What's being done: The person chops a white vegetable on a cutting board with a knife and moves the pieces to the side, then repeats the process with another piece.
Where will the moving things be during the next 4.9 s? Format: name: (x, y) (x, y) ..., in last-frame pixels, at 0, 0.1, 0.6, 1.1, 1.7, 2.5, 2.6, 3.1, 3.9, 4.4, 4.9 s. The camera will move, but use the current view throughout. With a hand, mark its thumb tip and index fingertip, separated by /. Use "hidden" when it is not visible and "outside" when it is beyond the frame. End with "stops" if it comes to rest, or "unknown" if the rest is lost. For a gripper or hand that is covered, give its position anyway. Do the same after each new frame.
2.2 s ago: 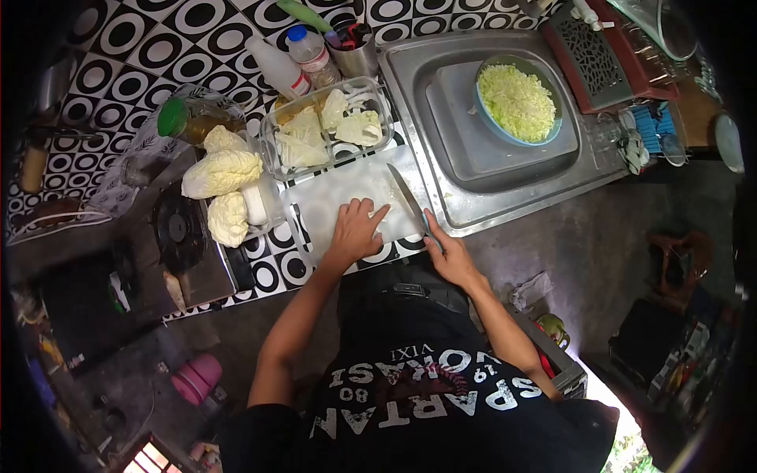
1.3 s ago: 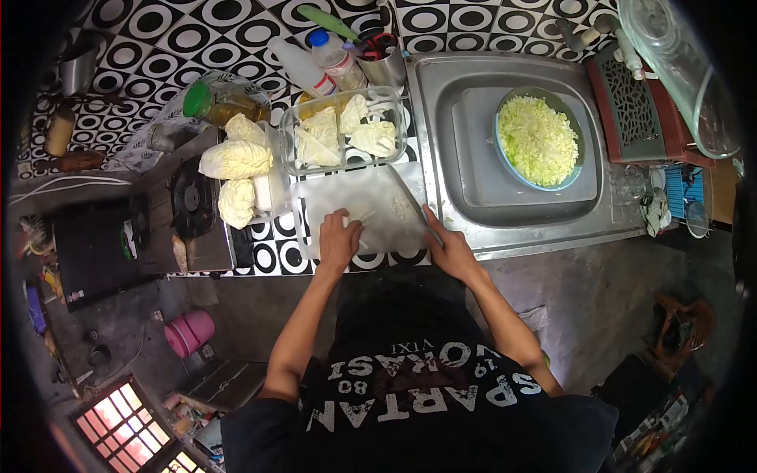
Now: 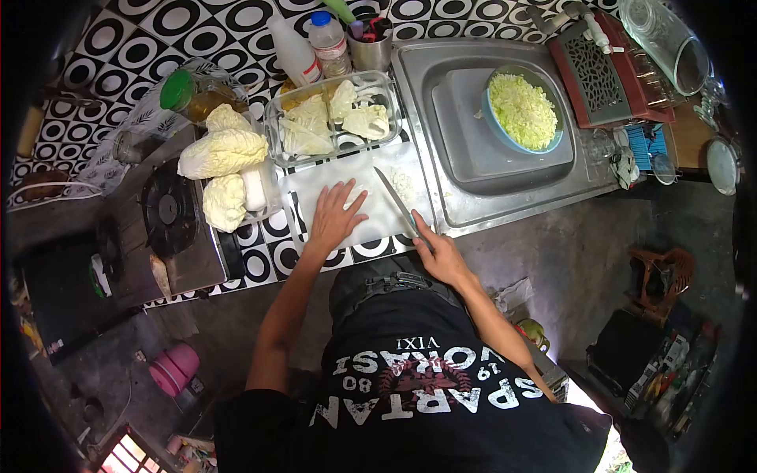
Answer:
kitchen knife with blue handle: (401, 206) (398, 209) (378, 219) (385, 214) (380, 220) (399, 206) (401, 205) (387, 212) (383, 214) (376, 199) (375, 199)
left hand: (366, 219)/(365, 192) (361, 211)/(364, 190) (325, 199)/(321, 190) (381, 221)/(384, 200) (381, 215)/(382, 207) (339, 201)/(336, 197) (357, 207)/(354, 201) (373, 210)/(372, 206) stops
right hand: (417, 241)/(414, 209) (412, 244)/(410, 211) (391, 254)/(392, 223) (407, 251)/(403, 219) (410, 247)/(409, 197) (416, 238)/(411, 220) (416, 233)/(413, 215) (405, 251)/(401, 219) (398, 254)/(394, 219) (391, 238)/(384, 202) (389, 239)/(384, 203)

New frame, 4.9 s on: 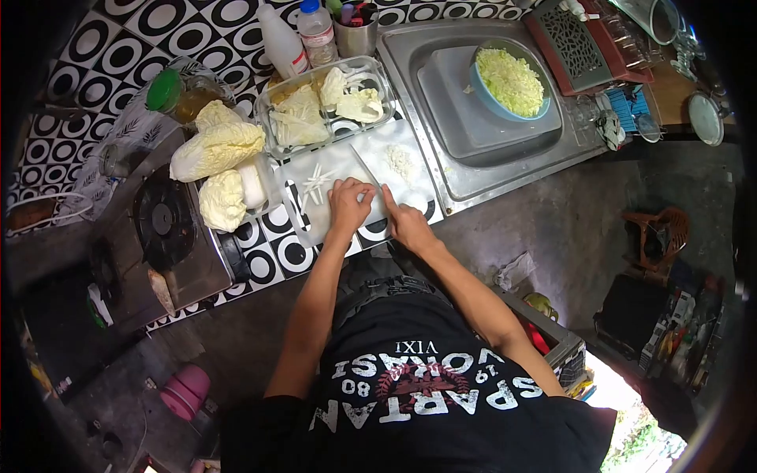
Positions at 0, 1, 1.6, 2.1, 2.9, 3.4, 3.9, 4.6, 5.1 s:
kitchen knife with blue handle: (376, 181) (386, 190) (380, 181) (379, 181) (378, 179) (379, 181) (390, 199) (385, 194) (381, 190)
right hand: (395, 220)/(386, 184) (402, 227)/(395, 191) (397, 216)/(389, 180) (396, 218)/(387, 183) (397, 219)/(388, 181) (395, 220)/(387, 183) (409, 236)/(403, 203) (400, 233)/(396, 198) (395, 227)/(390, 191)

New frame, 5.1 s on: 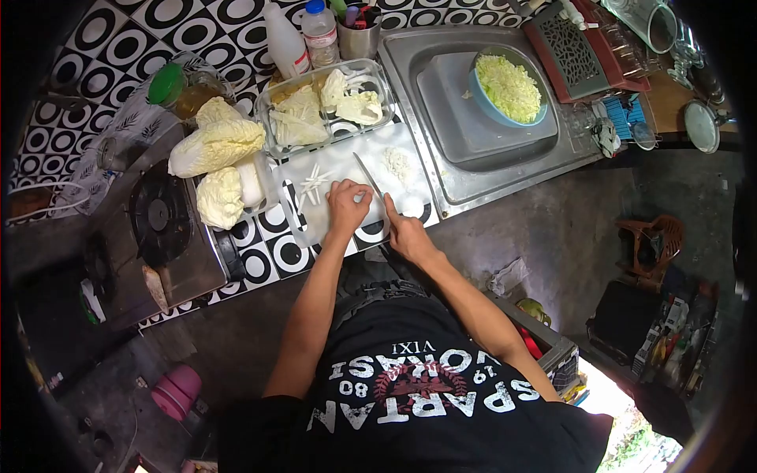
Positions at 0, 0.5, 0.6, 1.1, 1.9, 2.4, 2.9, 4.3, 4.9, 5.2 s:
kitchen knife with blue handle: (378, 192) (376, 187) (378, 188) (387, 203) (398, 196) (394, 204) (394, 203) (390, 197) (391, 197) (383, 186)
left hand: (371, 194)/(370, 190) (368, 203)/(368, 197) (358, 208)/(358, 200) (314, 188)/(309, 177) (375, 195)/(375, 188) stops
right hand: (391, 229)/(388, 193) (392, 222)/(384, 185) (397, 223)/(388, 190) (407, 241)/(399, 210) (412, 232)/(409, 202) (410, 241)/(403, 207) (411, 242)/(403, 207) (408, 234)/(401, 200) (408, 236)/(403, 201) (396, 222)/(392, 188)

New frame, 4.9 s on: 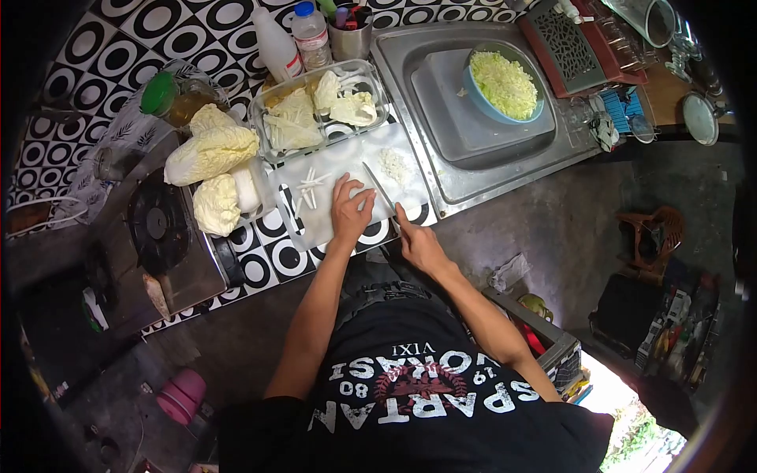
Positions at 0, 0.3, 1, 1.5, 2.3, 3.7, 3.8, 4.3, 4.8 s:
kitchen knife with blue handle: (388, 199) (379, 187) (378, 187) (384, 196) (378, 192) (377, 185) (373, 179) (380, 190) (380, 191)
right hand: (406, 237)/(400, 202) (394, 223)/(389, 189) (393, 225)/(386, 190) (401, 234)/(394, 199) (393, 229)/(388, 195) (392, 222)/(386, 187) (388, 214)/(381, 179) (395, 226)/(390, 192) (394, 229)/(390, 193)

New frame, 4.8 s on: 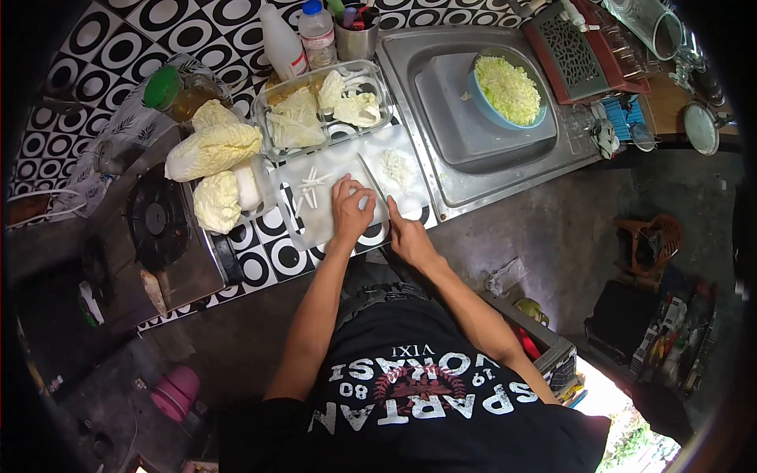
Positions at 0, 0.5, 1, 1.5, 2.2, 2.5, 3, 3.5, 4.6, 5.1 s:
kitchen knife with blue handle: (382, 193) (377, 186) (374, 180) (375, 182) (373, 183) (383, 186) (399, 198) (393, 204) (392, 207) (386, 213)
left hand: (373, 197)/(371, 194) (372, 198)/(372, 193) (372, 198)/(372, 194) (373, 197)/(372, 195) (372, 198)/(371, 195) (359, 198)/(359, 186) (325, 190)/(322, 178) (313, 195)/(315, 182) (348, 182)/(346, 183) (354, 196)/(348, 195)
right hand: (394, 231)/(391, 195) (390, 224)/(385, 188) (389, 214)/(382, 180) (387, 220)/(384, 186) (391, 219)/(382, 185) (400, 224)/(393, 189) (411, 236)/(408, 204) (410, 238)/(404, 207) (404, 234)/(407, 234) (401, 241)/(409, 245)

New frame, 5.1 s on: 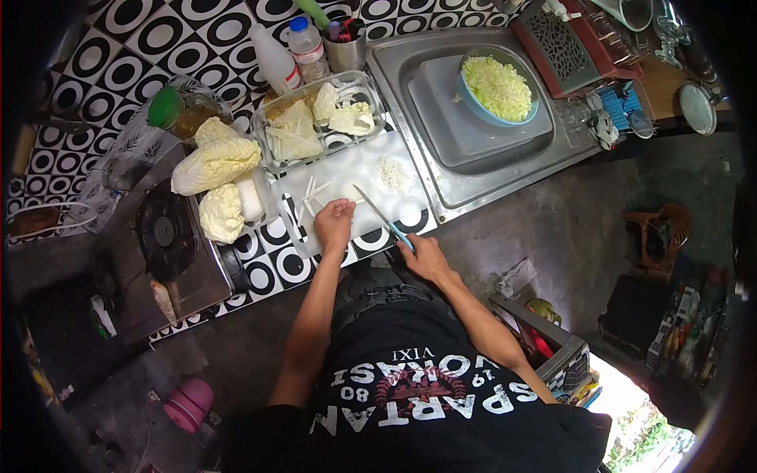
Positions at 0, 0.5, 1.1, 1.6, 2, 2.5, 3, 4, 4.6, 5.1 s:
left hand: (353, 203)/(348, 202) (355, 207)/(350, 199) (355, 204)/(349, 200) (353, 204)/(350, 201) (354, 204)/(350, 203) (353, 204)/(351, 202) (354, 211)/(353, 207) (370, 203)/(370, 200) stops
right hand: (401, 244)/(409, 248) (402, 244)/(407, 244) (406, 246)/(409, 248) (418, 229)/(426, 233) (416, 228)/(426, 229) (402, 229)/(414, 229) (408, 230)/(418, 236) (410, 230)/(415, 242) (404, 227)/(413, 236) (407, 233)/(415, 244)

